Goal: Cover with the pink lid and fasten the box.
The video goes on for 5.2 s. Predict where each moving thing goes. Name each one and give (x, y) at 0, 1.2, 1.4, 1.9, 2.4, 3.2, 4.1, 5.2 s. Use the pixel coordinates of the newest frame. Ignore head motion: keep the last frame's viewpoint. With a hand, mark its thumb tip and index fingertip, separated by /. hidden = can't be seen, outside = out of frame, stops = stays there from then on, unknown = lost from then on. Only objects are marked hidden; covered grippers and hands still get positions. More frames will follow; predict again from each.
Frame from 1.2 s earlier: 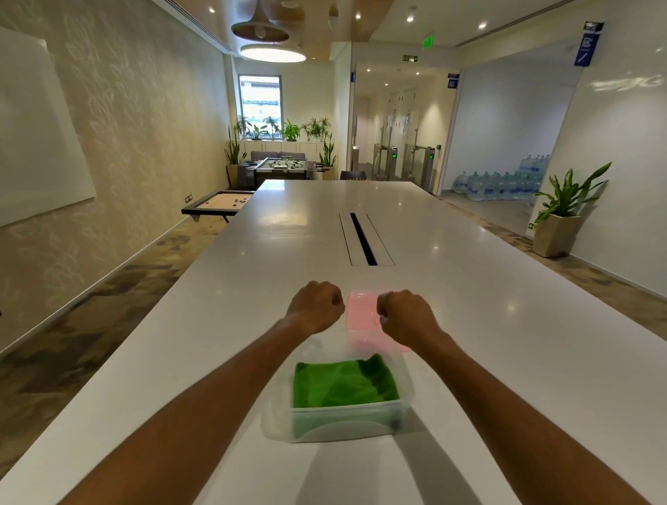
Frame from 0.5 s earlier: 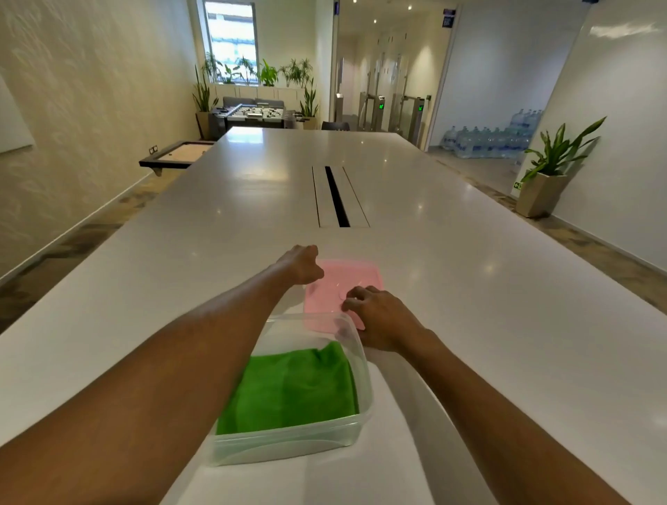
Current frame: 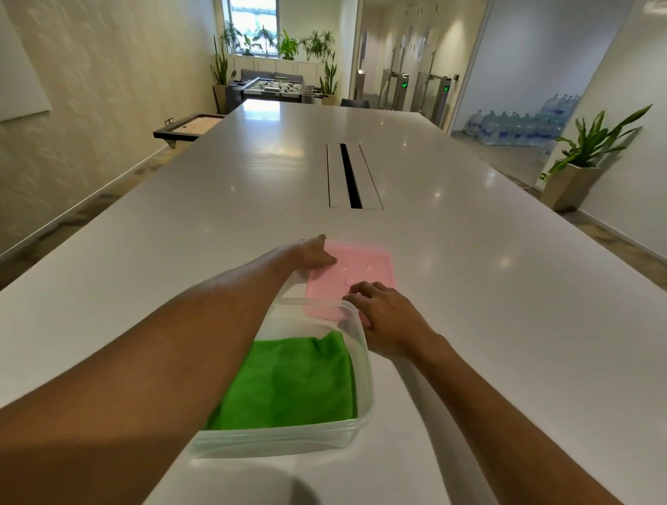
pink plastic lid: (350, 280) (272, 159) (230, 146) (249, 265) (276, 346) (280, 347) (272, 356) (271, 367)
transparent plastic box: (283, 383) (283, 383) (283, 383) (283, 383) (283, 383) (283, 386) (275, 398) (272, 409)
left hand: (334, 261)/(326, 248) (263, 170)/(274, 176) (213, 145)/(243, 150) (174, 208)/(199, 202) (206, 305)/(218, 313) (203, 299)/(210, 301) (191, 290)/(199, 310) (197, 332)/(198, 325)
right hand: (344, 317)/(341, 300) (307, 181)/(304, 173) (294, 135)/(276, 141) (351, 229)/(371, 178) (343, 319)/(359, 291) (350, 320)/(353, 305) (337, 303)/(367, 330) (355, 348)/(365, 373)

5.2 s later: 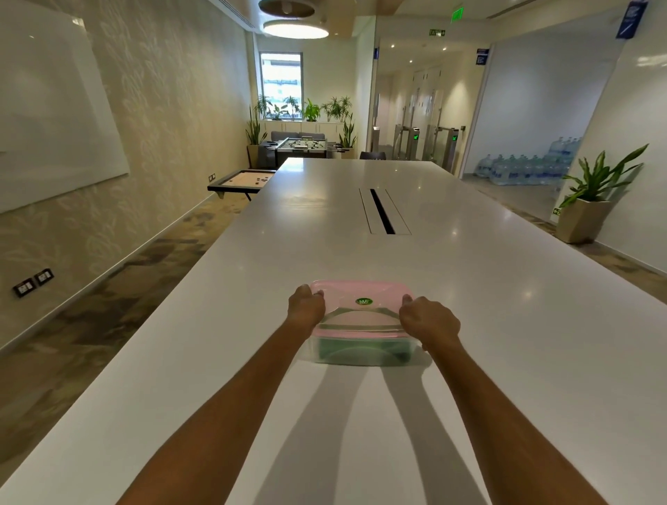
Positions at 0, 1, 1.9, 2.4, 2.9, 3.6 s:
pink plastic lid: (363, 307) (360, 308) (340, 247) (325, 245) (324, 252) (326, 255)
transparent plastic box: (363, 333) (360, 334) (339, 271) (325, 264) (324, 272) (326, 274)
left hand: (318, 292)/(313, 292) (318, 284)/(321, 291) (298, 248)/(303, 252) (301, 252)/(304, 251) (302, 261)/(298, 255) (293, 254)/(285, 250)
right hand: (410, 294)/(415, 315) (411, 304)/(411, 328) (374, 237)/(385, 245) (355, 233)/(346, 241) (348, 241)/(338, 248) (357, 230)/(361, 236)

